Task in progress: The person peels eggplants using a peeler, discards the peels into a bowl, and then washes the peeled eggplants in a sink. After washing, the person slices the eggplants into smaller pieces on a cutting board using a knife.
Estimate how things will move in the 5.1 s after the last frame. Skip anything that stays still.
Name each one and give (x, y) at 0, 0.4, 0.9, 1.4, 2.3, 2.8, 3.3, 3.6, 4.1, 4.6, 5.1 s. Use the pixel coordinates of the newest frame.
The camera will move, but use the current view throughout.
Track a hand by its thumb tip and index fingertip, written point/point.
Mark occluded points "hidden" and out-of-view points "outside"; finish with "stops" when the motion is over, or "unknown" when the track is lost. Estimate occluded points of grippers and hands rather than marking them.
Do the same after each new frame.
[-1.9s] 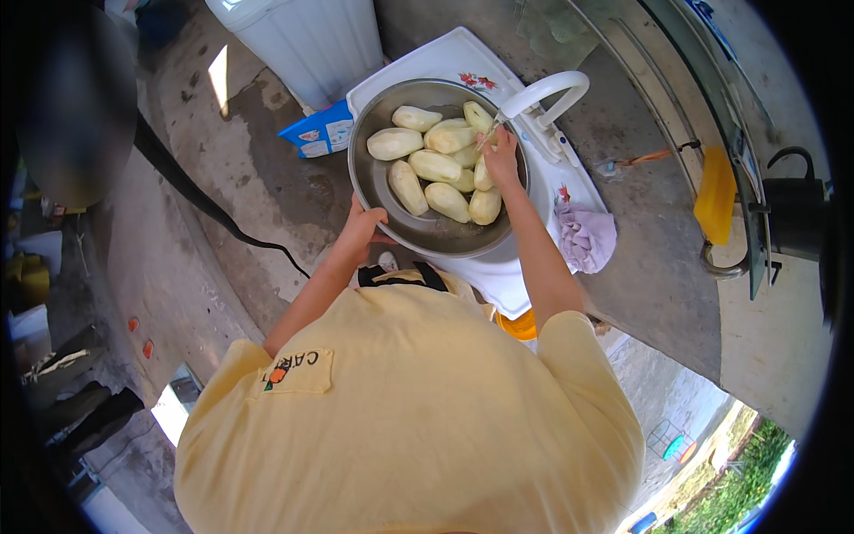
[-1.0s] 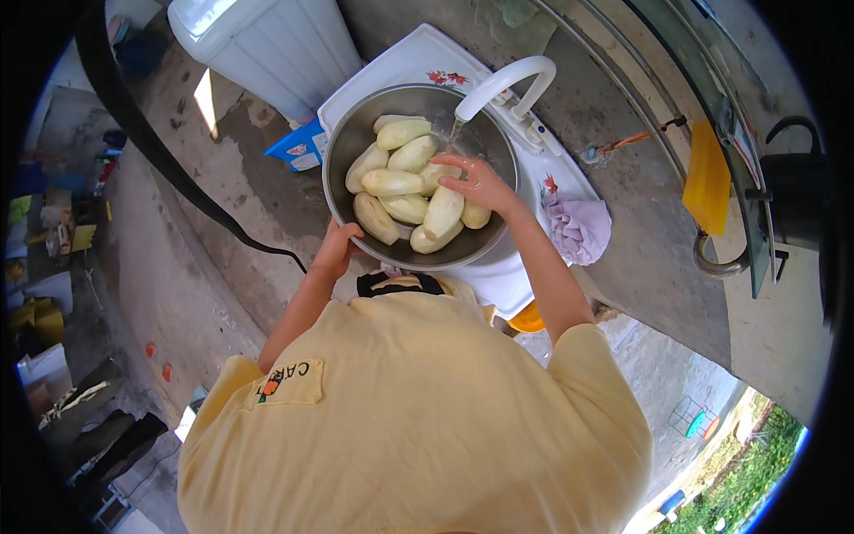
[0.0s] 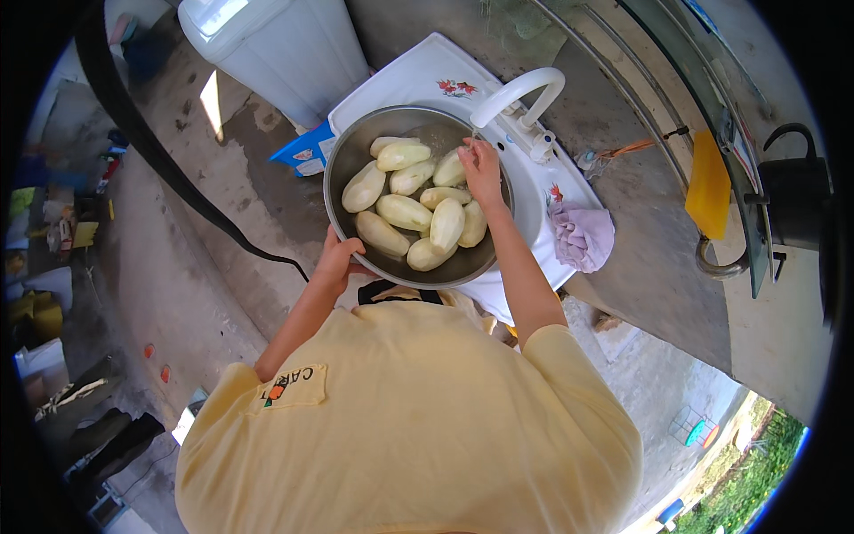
large steel bowl: (418, 198) (393, 209) (365, 210) (377, 202) (362, 194) (372, 192) (356, 211) (318, 227) (353, 233) (364, 222) (360, 220)
left hand: (360, 245)/(356, 218) (334, 262)/(330, 233) (293, 240)/(299, 216) (304, 212)/(310, 195) (288, 200)/(293, 197) (290, 198)/(296, 201) (275, 221)/(287, 213) (237, 250)/(254, 234) (284, 290)/(290, 270) (296, 282)/(300, 265) (295, 273)/(298, 258)
right hand: (457, 153)/(465, 144) (394, 191)/(397, 150) (352, 198)/(365, 151) (353, 192)/(376, 146) (337, 175)/(359, 126) (347, 172)/(371, 124) unknown

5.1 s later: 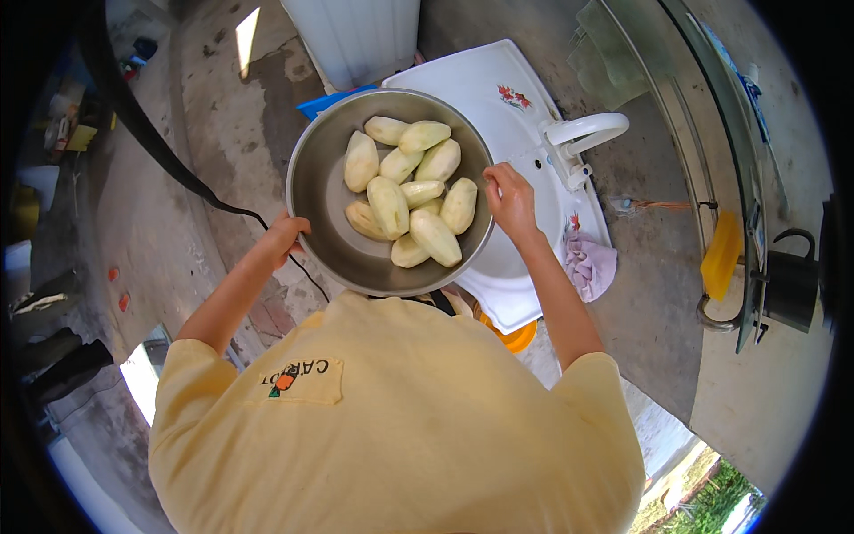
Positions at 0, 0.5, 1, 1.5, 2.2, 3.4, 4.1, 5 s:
large steel bowl: (391, 192) (365, 199) (371, 162) (406, 161) (234, 355) (241, 452) (251, 442) (245, 486)
white cutting board: hidden hidden hidden hidden (159, 399) (159, 399) (174, 390) (174, 398)
black-handled peeler: hidden hidden hidden hidden (154, 423) (175, 424) (202, 468) (202, 468)
left hand: (309, 226)/(314, 212) (281, 190)/(290, 170) (286, 138)/(294, 123) (327, 139)/(326, 115) (258, 411)/(248, 394) (284, 455)/(284, 455) (292, 450)/(295, 448) (281, 491)/(282, 488)
right hand: (492, 177)/(491, 165) (363, 178)/(393, 137) (371, 138)/(406, 102) unknown

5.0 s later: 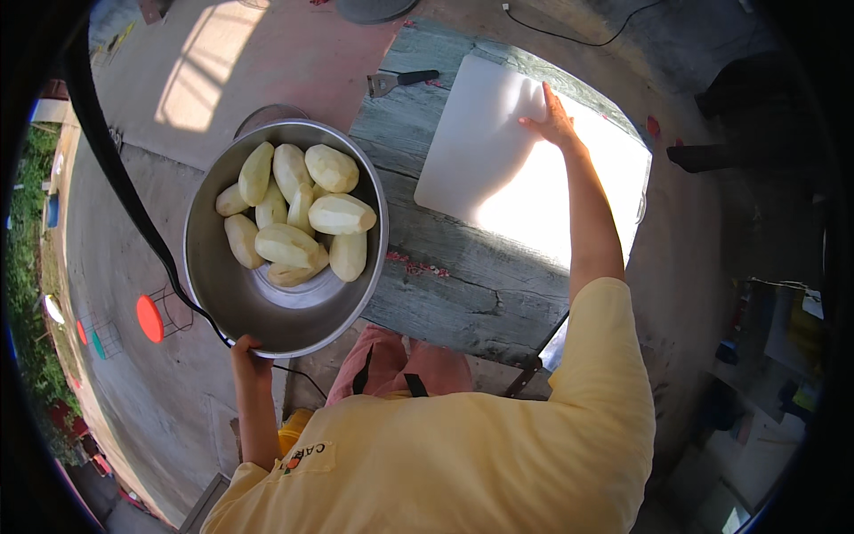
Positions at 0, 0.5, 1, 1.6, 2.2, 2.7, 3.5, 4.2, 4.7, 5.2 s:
large steel bowl: (286, 238) (296, 236) (300, 239) (291, 249) (296, 233) (409, 125) (461, 143) stops
white cutting board: (531, 167) (547, 164) (547, 164) (529, 161) (498, 246) (488, 284) stops
cleaver with dark wooden handle: (550, 350) (550, 350) (574, 224) (523, 171) (523, 171) (523, 171) (468, 294) (578, 315) (333, 263) (285, 298)
purple garlic clove: hidden hidden hidden hidden hidden hidden hidden (455, 300) (336, 270) hidden
left hand: (253, 341)/(255, 326) (244, 318)/(250, 297) (251, 319)/(262, 301) (258, 355)/(263, 337) (263, 307)/(273, 288) (350, 167)/(360, 168) (385, 187)/(384, 178) (316, 311)/(320, 304) (266, 315)/(259, 302) (237, 279)/(236, 275)
right hand: (525, 117)/(552, 82) (520, 369)/(539, 373) (567, 304)/(576, 302) (551, 107)/(571, 86) (523, 199)/(551, 171) (498, 233)/(528, 203) (504, 328)/(525, 309) (554, 350)/(549, 361) (347, 323)/(357, 321) (323, 380)/(329, 381)

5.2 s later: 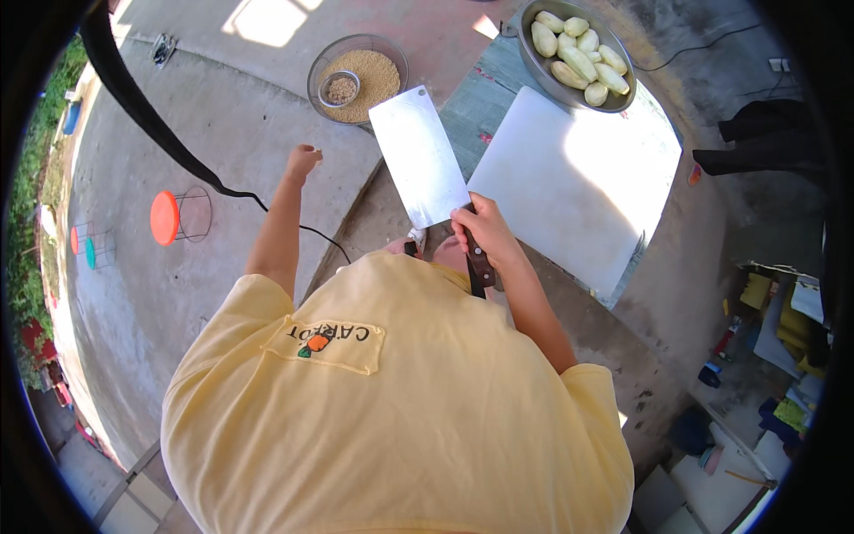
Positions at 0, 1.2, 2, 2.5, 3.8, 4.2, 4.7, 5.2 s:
cleaver with dark wooden handle: (419, 158) (574, 243) (528, 182) (530, 182) (524, 184) (520, 177) (535, 182) (528, 185)
peeled eggplant: (578, 63) (605, 113) (556, 181) (555, 182) (552, 180) stops
left hand: (343, 145)/(337, 144) (595, 114)/(575, 97) (522, 197)/(541, 184) (522, 199)/(540, 184) stops
right hand: (465, 215)/(469, 219) (578, 283)/(581, 280) (555, 243)/(557, 230) (556, 244)/(557, 242) (546, 245)/(547, 242) (540, 232)/(542, 231) (549, 233)/(553, 215) (546, 244)/(552, 229)

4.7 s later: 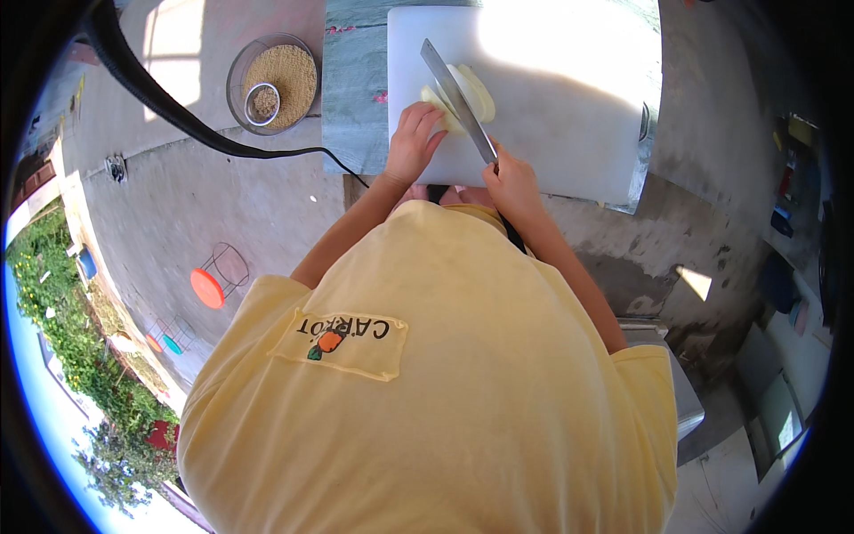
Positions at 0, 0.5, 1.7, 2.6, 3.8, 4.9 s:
cleaver with dark wooden handle: (456, 99) (444, 113) (423, 101) (436, 112) (469, 101) (569, 114)
peeled eggplant: (443, 109) (440, 114) (437, 114) (435, 113) (462, 103) (504, 76)
left hand: (442, 133)/(442, 114) (443, 132)/(440, 113) (439, 134)/(436, 114) (433, 136)/(437, 117) (457, 122)/(468, 105) (512, 79)/(527, 71)
right hand: (489, 165)/(486, 138) (486, 187)/(489, 162) (467, 156)/(464, 138) (480, 180)/(479, 156) (505, 169)/(504, 147) (561, 178)/(561, 171)

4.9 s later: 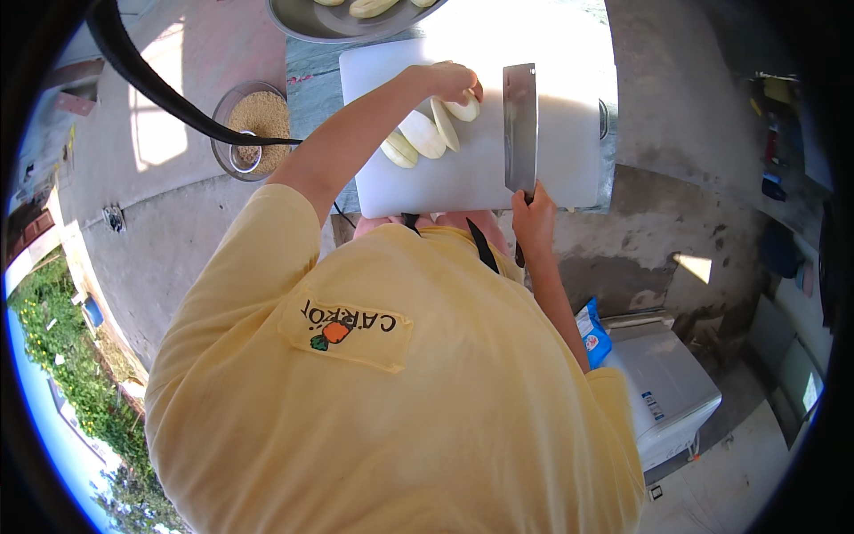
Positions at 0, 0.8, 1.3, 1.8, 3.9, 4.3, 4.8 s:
cleaver with dark wooden handle: (520, 128) (502, 132) (455, 136) (449, 127) (563, 138) (535, 162) (515, 141)
peeled eggplant: (456, 101) (461, 133) (455, 131) (453, 125) (510, 122) (497, 122) (494, 121)
left hand: (464, 103)/(479, 92) (462, 123)/(471, 114) (443, 157)/(458, 139) (443, 154)/(455, 137) (488, 127)/(507, 106) (487, 132)/(493, 114) (488, 129)/(494, 115)
right hand: (520, 192)/(521, 185) (514, 194)/(515, 179) (515, 184)/(509, 169) (501, 176)/(495, 161) (555, 195)/(554, 201) (536, 207)/(535, 220) (518, 184)/(522, 199)

